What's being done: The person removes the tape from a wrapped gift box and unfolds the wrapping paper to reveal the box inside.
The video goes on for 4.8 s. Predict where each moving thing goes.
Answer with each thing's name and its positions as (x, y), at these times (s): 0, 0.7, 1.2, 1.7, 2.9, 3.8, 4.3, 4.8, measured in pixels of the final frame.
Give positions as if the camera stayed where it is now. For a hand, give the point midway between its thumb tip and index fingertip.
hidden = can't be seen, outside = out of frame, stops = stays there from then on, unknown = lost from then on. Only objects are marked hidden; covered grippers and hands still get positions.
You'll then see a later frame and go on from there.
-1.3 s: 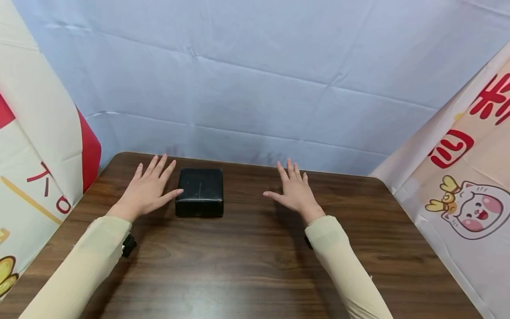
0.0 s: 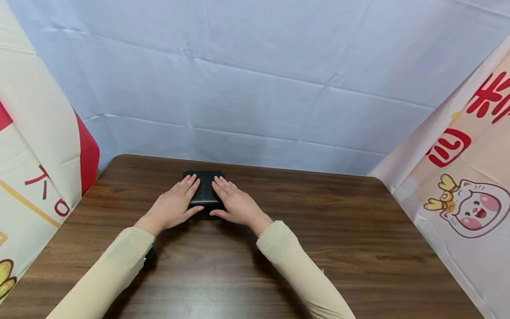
gift box wrapped in black paper: (204, 193) (217, 194) (220, 195) (228, 196) (238, 196) stops

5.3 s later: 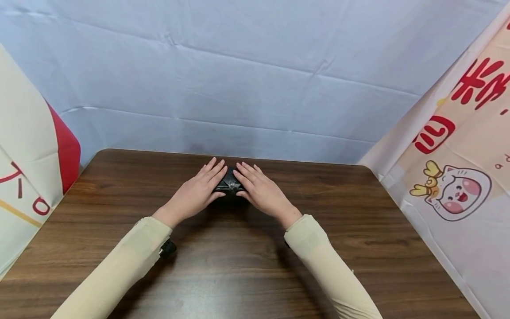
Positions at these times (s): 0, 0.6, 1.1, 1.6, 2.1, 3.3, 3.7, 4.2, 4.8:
gift box wrapped in black paper: (229, 189) (229, 200) (229, 207) (230, 202) (231, 201) hidden (232, 206) hidden hidden

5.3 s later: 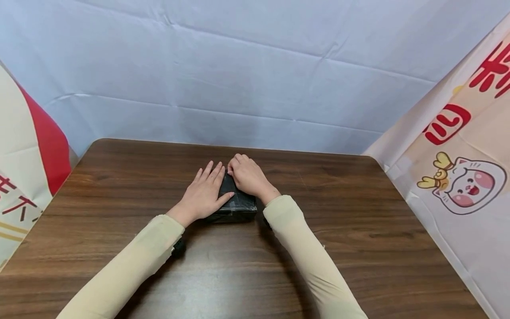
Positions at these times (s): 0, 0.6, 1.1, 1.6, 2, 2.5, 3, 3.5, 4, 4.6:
right hand: (236, 172) (234, 173) (236, 172) (234, 173) (235, 171) (236, 172) (236, 168) (236, 165) (236, 162) (239, 160)

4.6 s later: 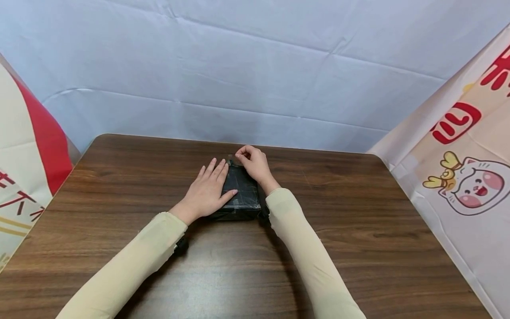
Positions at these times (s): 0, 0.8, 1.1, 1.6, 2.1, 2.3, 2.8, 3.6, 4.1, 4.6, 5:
right hand: (242, 155) (253, 182) (253, 185) (253, 185) (252, 183) (252, 181) (247, 186) (245, 178) (250, 179) (256, 183) (257, 183)

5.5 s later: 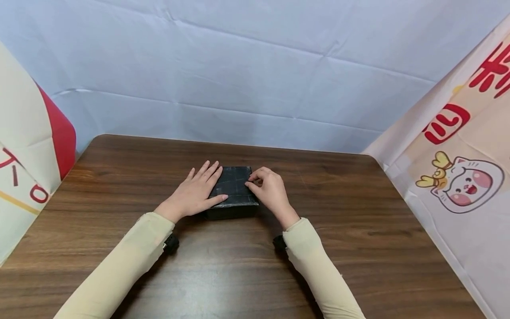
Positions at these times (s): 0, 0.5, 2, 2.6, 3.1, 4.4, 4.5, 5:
right hand: (253, 184) (253, 183) (255, 184) (257, 182) (261, 179) (265, 179) (267, 179) (274, 181)

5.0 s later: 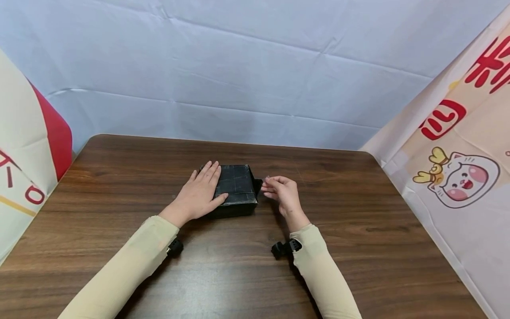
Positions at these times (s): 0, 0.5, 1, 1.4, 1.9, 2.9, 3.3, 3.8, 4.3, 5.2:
right hand: (272, 180) (278, 183) (279, 185) (284, 180) (250, 192) (252, 189) (254, 180) (253, 185) (251, 187) (245, 190)

